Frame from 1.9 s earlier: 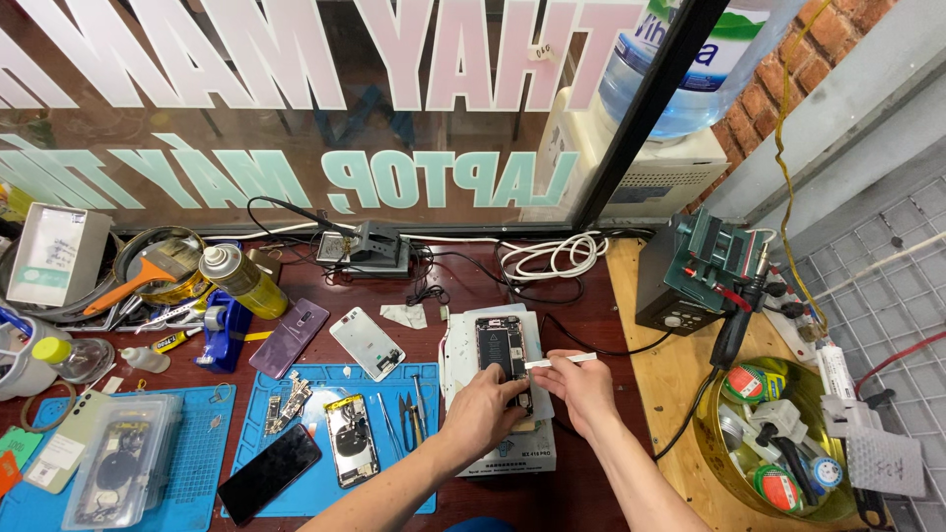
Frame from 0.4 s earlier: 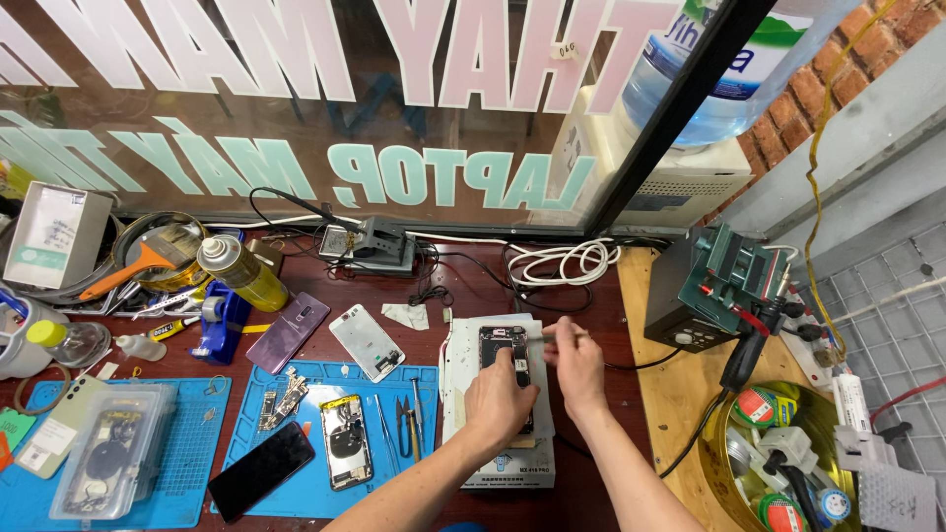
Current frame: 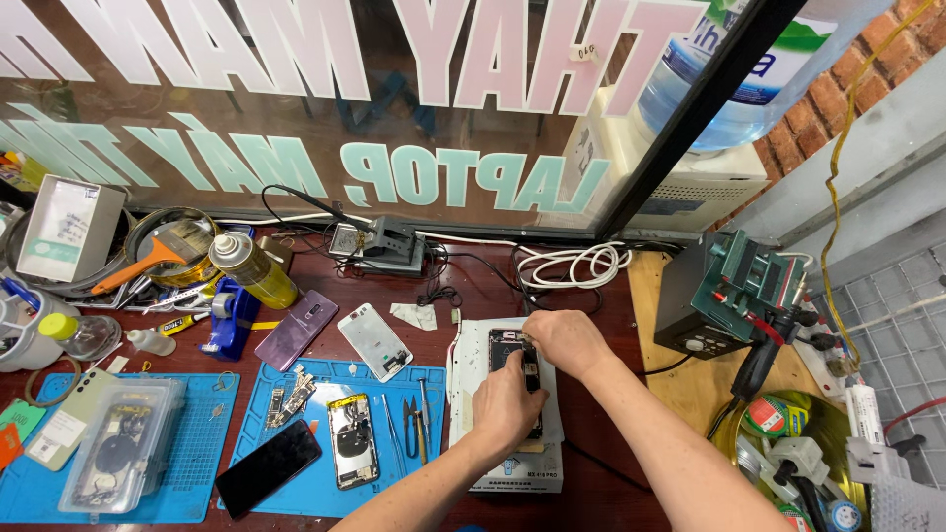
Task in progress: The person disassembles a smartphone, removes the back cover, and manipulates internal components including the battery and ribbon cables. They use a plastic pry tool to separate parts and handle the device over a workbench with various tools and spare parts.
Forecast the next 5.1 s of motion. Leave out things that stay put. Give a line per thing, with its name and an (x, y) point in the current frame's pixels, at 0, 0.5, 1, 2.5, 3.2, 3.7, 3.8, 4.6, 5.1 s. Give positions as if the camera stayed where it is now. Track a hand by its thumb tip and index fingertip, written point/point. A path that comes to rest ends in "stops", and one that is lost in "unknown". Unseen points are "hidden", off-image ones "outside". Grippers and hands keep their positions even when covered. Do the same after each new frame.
thin flat pry tool: (525, 338) (514, 336) (529, 329) (560, 352) hidden hidden hidden (479, 366) (539, 320)
left hand: (542, 395)/(517, 354) (542, 394)/(520, 360) (540, 394)/(517, 355) (540, 392)/(522, 350) (387, 389)/(388, 388) (418, 424)/(412, 420) (417, 424)/(413, 420) (468, 368)/(460, 365) (509, 435)/(510, 379)
right hand: (532, 339)/(528, 335) (534, 341)/(535, 341) (527, 337)/(527, 326) (554, 362)/(555, 357) (553, 333)/(554, 325) (531, 351)/(528, 345) (543, 347)/(539, 342) (485, 388)/(483, 359) (538, 324)/(547, 299)

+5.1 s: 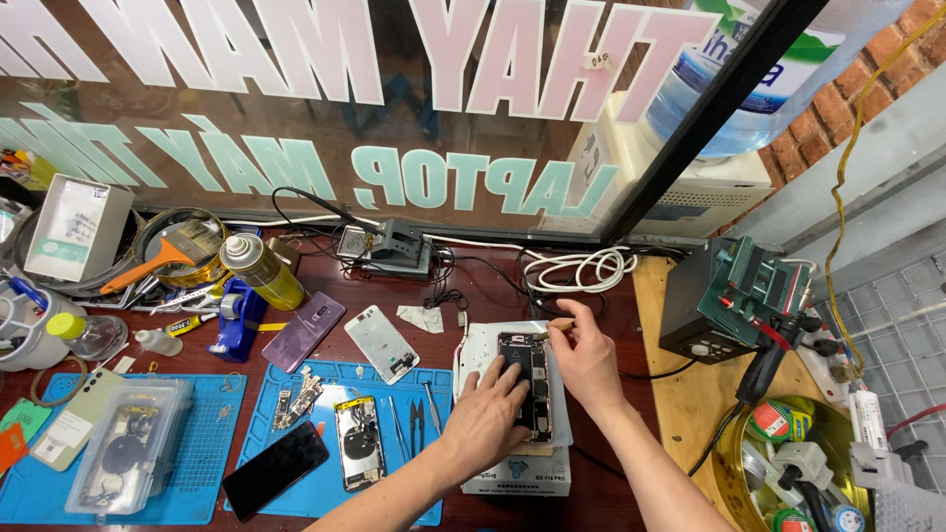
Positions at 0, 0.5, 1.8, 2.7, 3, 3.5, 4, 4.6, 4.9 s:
thin flat pry tool: (556, 324) (554, 325) (530, 327) (507, 340) (481, 407) (481, 407) (481, 407) hidden hidden
slim metal precision screwdriver: (433, 409) (433, 409) (433, 409) (433, 409) (433, 409) (433, 409) (428, 401) (528, 329) (582, 314)
left hand: (523, 439)/(524, 382) (525, 441)/(522, 383) (521, 442)/(522, 385) (491, 360)/(491, 347) (477, 422)/(474, 425) (480, 412)/(477, 405) (434, 405)/(424, 406) (522, 335)/(516, 333) (525, 376)/(526, 365)
right hand: (552, 328)/(562, 303) (551, 329)/(555, 306) (533, 327)/(535, 319) (497, 340)/(496, 315) (507, 338)/(510, 306) (506, 351)/(501, 338) (539, 352)/(531, 342) (523, 342)/(523, 287) (565, 317)/(579, 292)

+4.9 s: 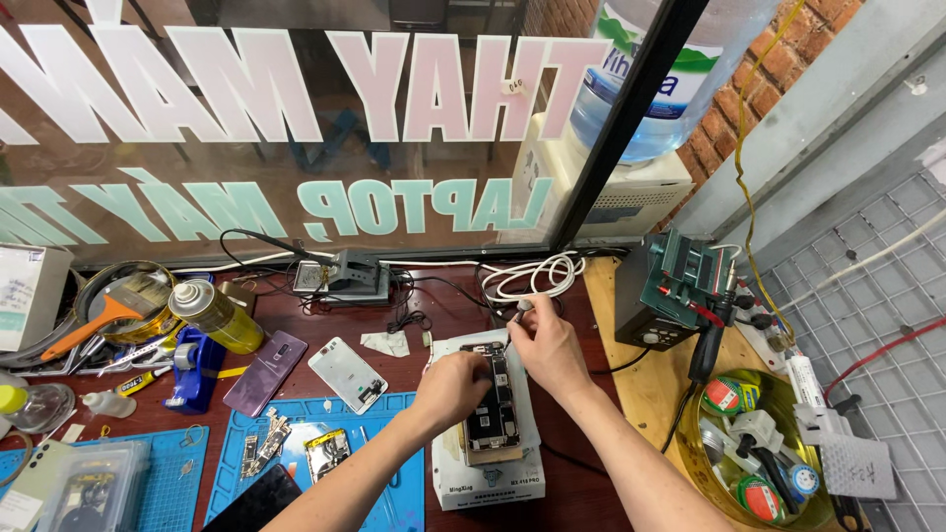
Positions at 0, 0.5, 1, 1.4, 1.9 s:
slim metal precision screwdriver: (519, 313) (523, 320) (500, 321) (496, 325) (487, 328)
right hand: (513, 322)/(522, 297) (510, 324)/(512, 303) (504, 327)/(502, 310) (503, 329)/(500, 313) (487, 334)/(503, 324)

